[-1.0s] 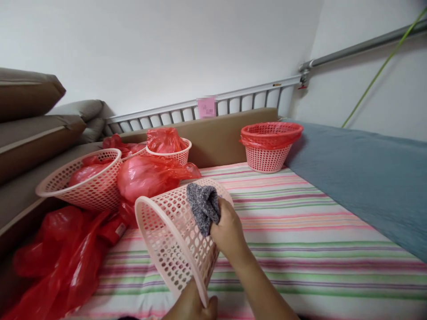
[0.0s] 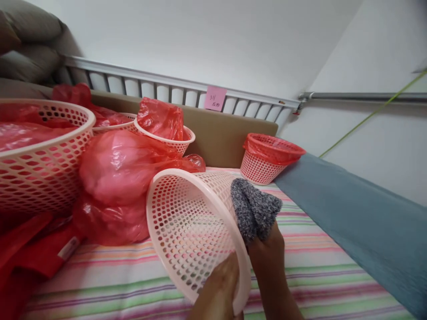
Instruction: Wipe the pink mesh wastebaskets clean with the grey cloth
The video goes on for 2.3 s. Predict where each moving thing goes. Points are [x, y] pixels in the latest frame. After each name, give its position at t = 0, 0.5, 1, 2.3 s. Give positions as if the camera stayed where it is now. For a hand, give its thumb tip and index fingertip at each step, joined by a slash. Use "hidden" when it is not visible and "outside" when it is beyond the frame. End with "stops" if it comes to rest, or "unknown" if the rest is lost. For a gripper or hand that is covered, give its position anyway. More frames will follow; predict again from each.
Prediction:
pink mesh wastebasket: [200, 231] [215, 228] [215, 222] [211, 235]
grey cloth: [254, 210] [260, 213] [273, 207] [277, 221]
left hand: [252, 303]/[249, 249] [254, 297]/[255, 255] [252, 304]/[250, 248] [262, 286]/[265, 248]
right hand: [246, 224]/[249, 210] [252, 227]/[259, 206] [263, 217]/[268, 204] [255, 232]/[256, 217]

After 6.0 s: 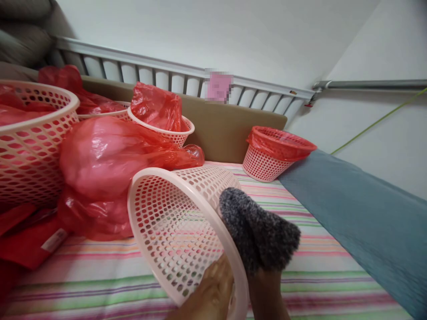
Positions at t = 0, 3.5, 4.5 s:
grey cloth: [258, 231] [262, 241] [270, 245]
right hand: [238, 239]/[237, 224] [240, 250]/[244, 229] [241, 254]/[243, 248]

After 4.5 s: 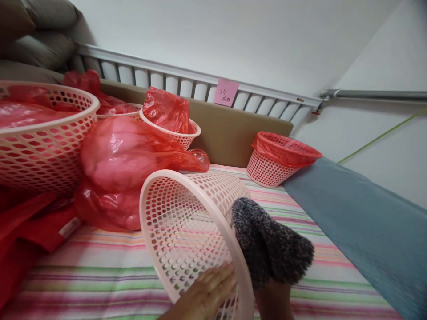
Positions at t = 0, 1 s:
grey cloth: [270, 244] [274, 224]
left hand: outside/[243, 275] [225, 308]/[239, 282]
right hand: [242, 250]/[243, 245] [257, 239]/[258, 226]

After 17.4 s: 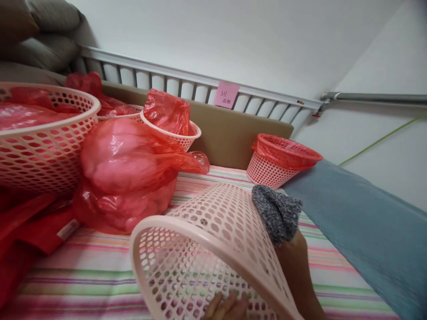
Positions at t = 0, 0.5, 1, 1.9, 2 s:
pink mesh wastebasket: hidden hidden [193, 248] [200, 236] [201, 236]
grey cloth: [276, 212] [238, 229] [269, 228] [263, 236] [263, 224]
right hand: [266, 222]/[265, 212] [234, 244]/[230, 233] [255, 239]/[265, 218] [241, 245]/[242, 239] [243, 234]/[247, 225]

